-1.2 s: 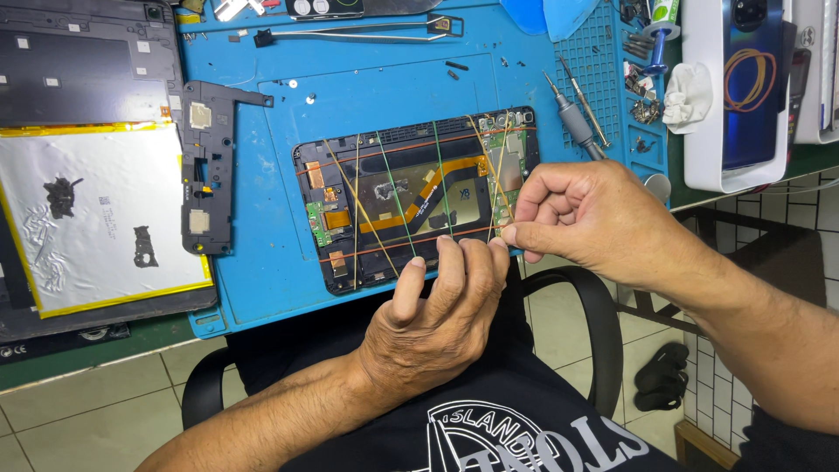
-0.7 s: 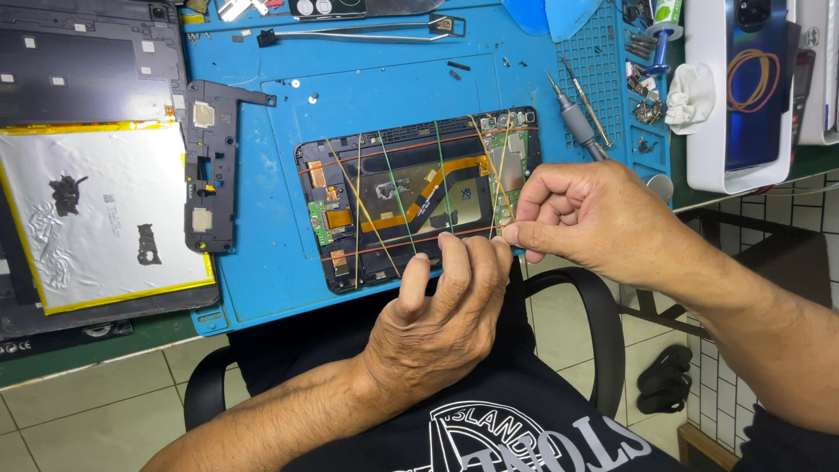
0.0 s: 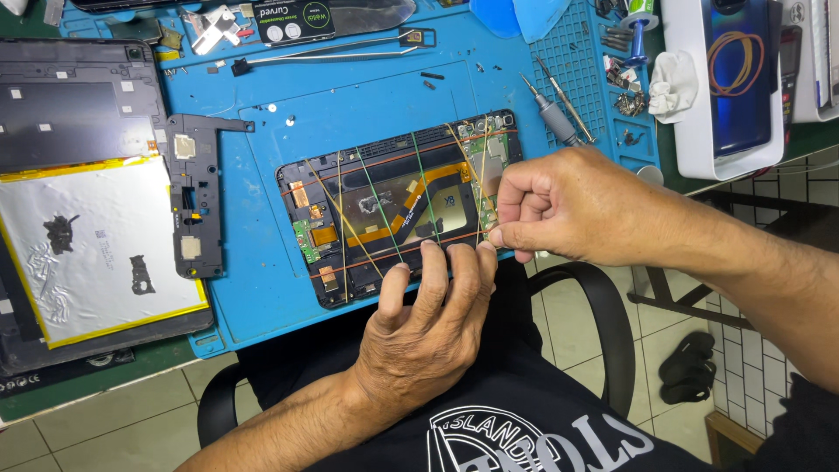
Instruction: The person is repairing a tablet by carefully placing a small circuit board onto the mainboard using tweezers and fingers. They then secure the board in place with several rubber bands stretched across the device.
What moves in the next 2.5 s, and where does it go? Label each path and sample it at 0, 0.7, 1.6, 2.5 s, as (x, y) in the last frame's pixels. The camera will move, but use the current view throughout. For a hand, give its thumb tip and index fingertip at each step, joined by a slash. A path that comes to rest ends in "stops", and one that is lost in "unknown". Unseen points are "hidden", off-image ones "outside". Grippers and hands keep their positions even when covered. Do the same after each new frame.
left hand: (476, 291)/(483, 243) (474, 291)/(482, 243) (459, 303)/(452, 262) (423, 297)/(418, 269)
right hand: (486, 248)/(515, 242) (485, 243)/(513, 241) (502, 247)/(508, 239) (511, 265)/(494, 238)

